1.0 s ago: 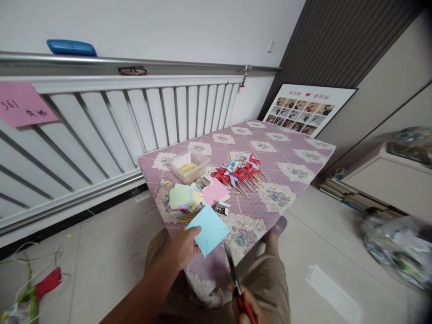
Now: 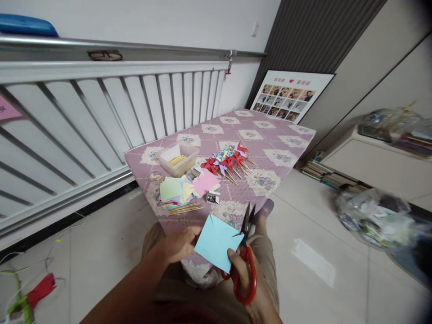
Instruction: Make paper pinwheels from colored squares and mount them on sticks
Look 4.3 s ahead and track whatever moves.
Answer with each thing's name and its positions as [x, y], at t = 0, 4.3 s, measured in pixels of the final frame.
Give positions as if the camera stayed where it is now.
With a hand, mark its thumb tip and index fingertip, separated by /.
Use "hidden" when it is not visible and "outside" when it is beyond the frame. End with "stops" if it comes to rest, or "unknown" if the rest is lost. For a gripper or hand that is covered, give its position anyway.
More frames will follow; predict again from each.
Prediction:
light blue paper square: [219, 242] [212, 252]
right hand: [230, 247]/[225, 239] [224, 253]/[225, 241]

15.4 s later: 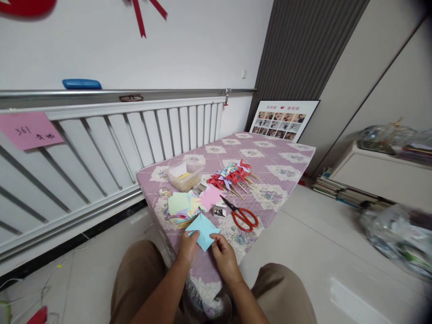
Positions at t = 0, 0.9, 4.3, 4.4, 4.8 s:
light blue paper square: [203, 231] [204, 230] [208, 243] [208, 246] [206, 248]
left hand: [202, 230]/[201, 228] [203, 229]/[201, 224] [202, 243]/[200, 237] [201, 246]/[199, 240] [202, 250]/[203, 248]
right hand: [213, 242]/[210, 237] [210, 241]/[209, 239] [211, 241]/[208, 238] [209, 245]/[206, 242] [205, 249]/[204, 246]

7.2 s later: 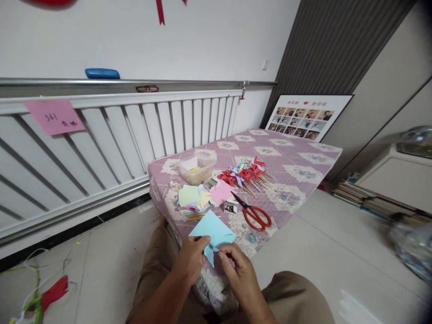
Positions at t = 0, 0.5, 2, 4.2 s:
light blue paper square: [212, 236] [215, 237] [213, 240] [219, 249]
left hand: [215, 236]/[214, 236] [215, 239]/[215, 242] [210, 245]/[212, 245] [215, 255]/[216, 254]
right hand: [220, 251]/[218, 258] [222, 244]/[223, 254] [241, 241]/[240, 237] [227, 251]/[226, 230]

